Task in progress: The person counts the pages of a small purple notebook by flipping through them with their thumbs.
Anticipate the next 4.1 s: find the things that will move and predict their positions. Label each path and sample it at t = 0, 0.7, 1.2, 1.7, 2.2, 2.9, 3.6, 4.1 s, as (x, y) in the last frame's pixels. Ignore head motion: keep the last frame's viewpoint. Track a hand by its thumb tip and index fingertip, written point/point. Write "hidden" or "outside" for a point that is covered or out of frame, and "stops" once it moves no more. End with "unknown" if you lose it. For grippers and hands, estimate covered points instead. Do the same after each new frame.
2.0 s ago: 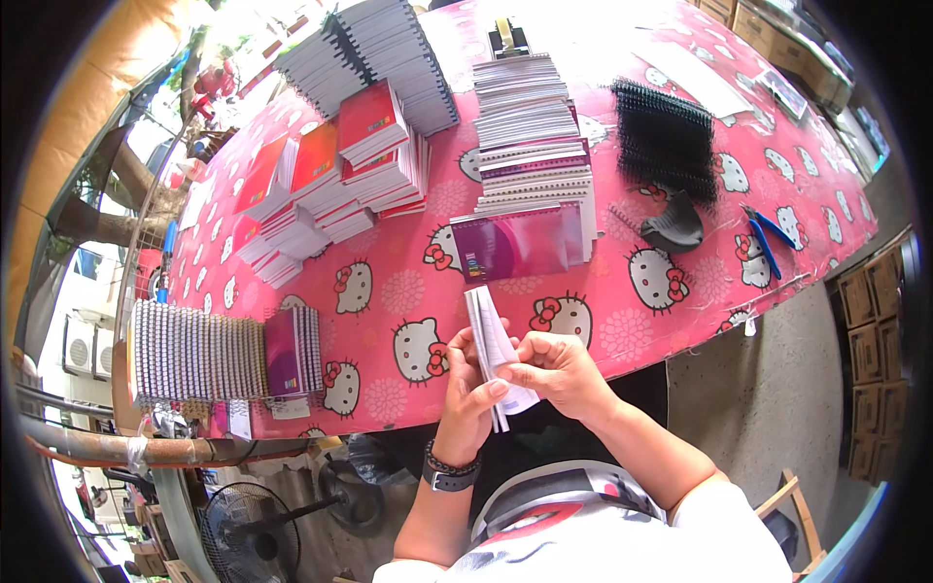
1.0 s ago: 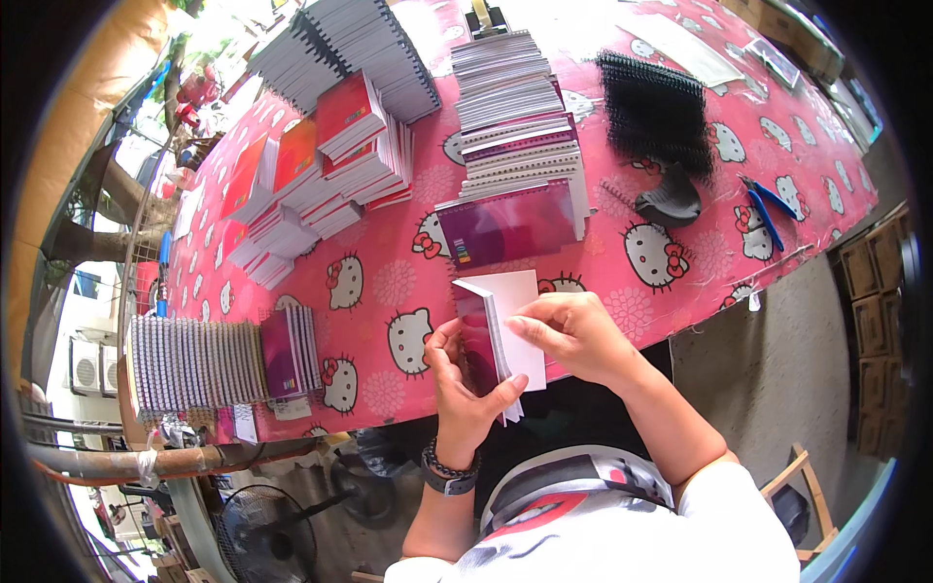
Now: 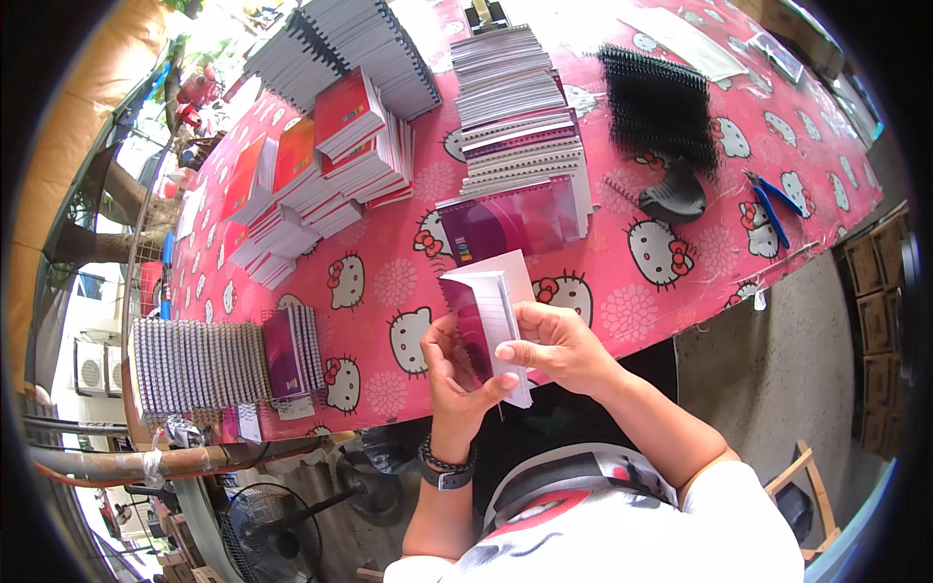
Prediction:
small purple spiral notebook: (487, 325) (487, 340) stops
left hand: (516, 375)/(456, 313) (505, 361)/(470, 308) (486, 362)/(469, 311) (479, 358)/(463, 316) (497, 362)/(466, 315) stops
right hand: (501, 348)/(489, 333) (485, 330)/(485, 320) (472, 337)/(483, 322) (470, 336)/(482, 323) (468, 338)/(482, 325) (474, 336)/(481, 323) stops

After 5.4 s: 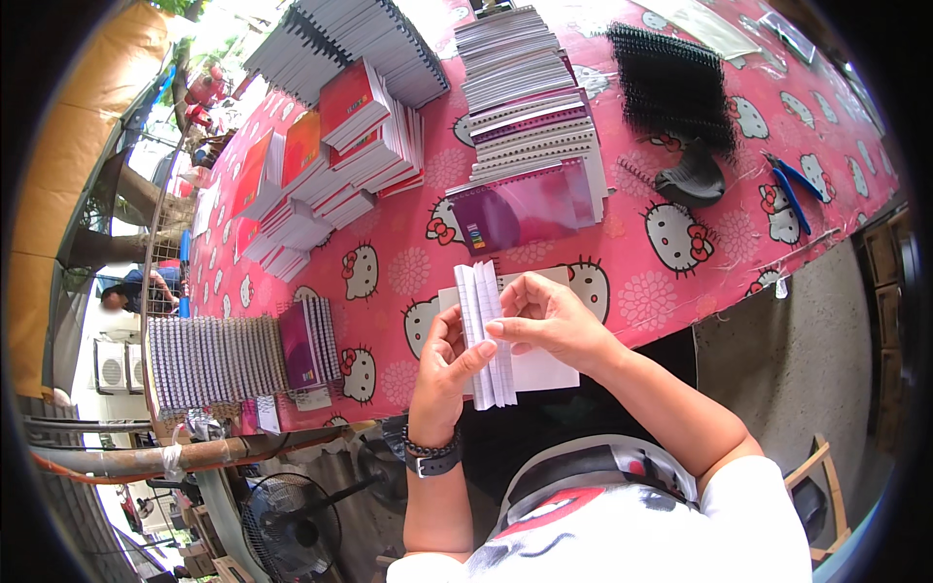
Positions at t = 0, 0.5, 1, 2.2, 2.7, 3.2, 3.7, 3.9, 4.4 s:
left hand: (491, 344)/(471, 305) (500, 347)/(472, 305) (510, 351)/(475, 305) (493, 347)/(472, 303) stops
right hand: (491, 324)/(501, 308) (494, 327)/(504, 297) (486, 333)/(500, 291) (486, 333)/(506, 323) (486, 331)/(507, 322) (487, 333)/(507, 323) (488, 330)/(508, 321) (490, 331)/(509, 321) (513, 324)/(502, 314)

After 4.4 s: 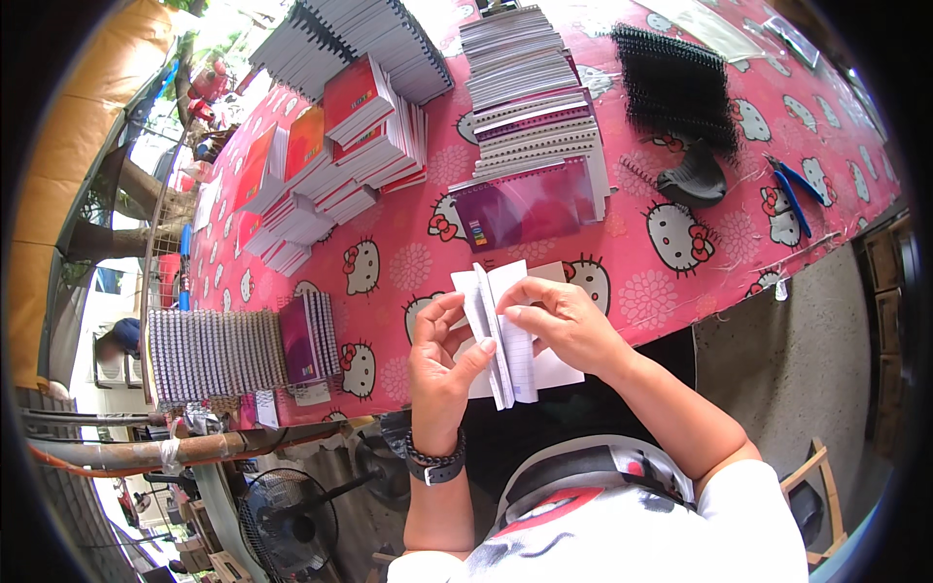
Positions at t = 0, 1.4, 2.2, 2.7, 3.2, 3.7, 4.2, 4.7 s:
right hand: (513, 321)/(502, 311) (491, 331)/(512, 314) stops

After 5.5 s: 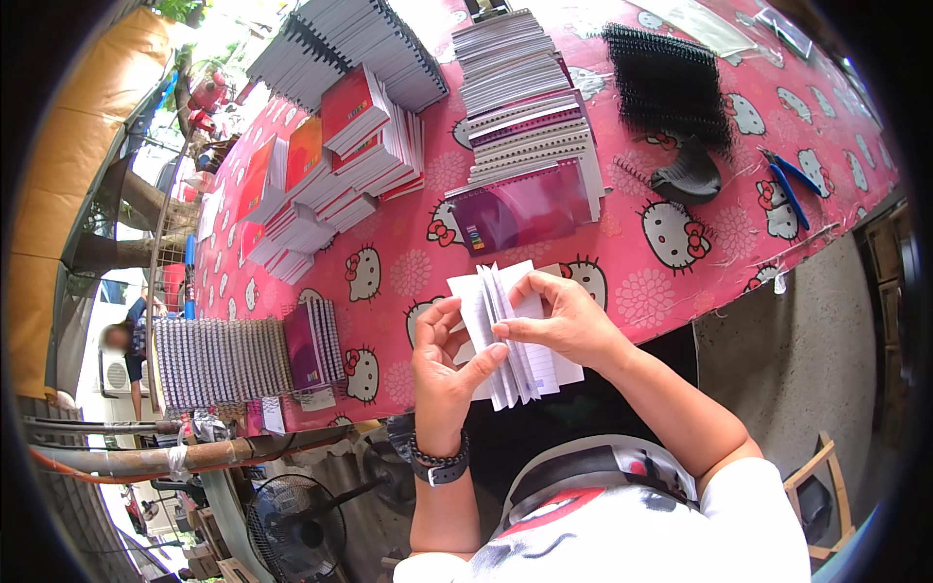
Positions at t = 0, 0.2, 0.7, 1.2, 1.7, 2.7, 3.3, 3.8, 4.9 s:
small purple spiral notebook: (503, 334) (500, 334) (500, 332) (500, 333) (497, 334) (494, 335) (494, 336) (497, 334) (475, 340)
left hand: (505, 348)/(459, 299) (501, 348)/(454, 301) (499, 347)/(456, 300) (500, 348)/(457, 300) (496, 349)/(452, 302) (489, 349)/(448, 303) (494, 352)/(449, 302) (497, 346)/(455, 300) (424, 352)/(395, 310)
right hand: (497, 329)/(515, 309) (495, 331)/(513, 311) (514, 321)/(514, 266) (487, 335)/(511, 323) (502, 325)/(505, 320) (482, 340)/(504, 320) (499, 323)/(498, 322) (484, 334)/(508, 331) (505, 320)/(509, 327)

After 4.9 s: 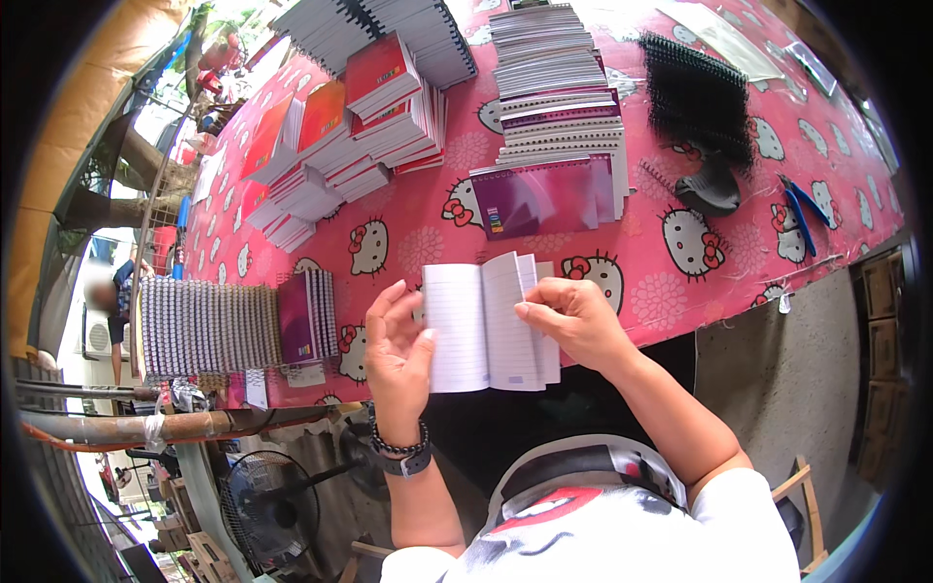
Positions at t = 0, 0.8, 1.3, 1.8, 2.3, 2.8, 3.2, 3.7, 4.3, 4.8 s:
small purple spiral notebook: (487, 325) (493, 331) (506, 328) (517, 326) (508, 335) (508, 335) (505, 334) (505, 335) stops
left hand: (431, 333)/(407, 285) (477, 336)/(472, 312) (515, 349)/(488, 306) (529, 341)/(497, 279) (515, 353)/(484, 283) (513, 358)/(487, 290) (506, 355)/(483, 289) (504, 355)/(479, 293) (489, 353)/(476, 297) (516, 356)/(486, 289)
right hand: (519, 308)/(521, 316) (510, 318)/(515, 319) (542, 340)/(526, 327) (518, 312)/(517, 290) (500, 331)/(505, 296) (497, 335)/(505, 298) (491, 335)/(503, 295) (491, 333)/(505, 300) (501, 330)/(511, 278) (497, 334)/(518, 321)

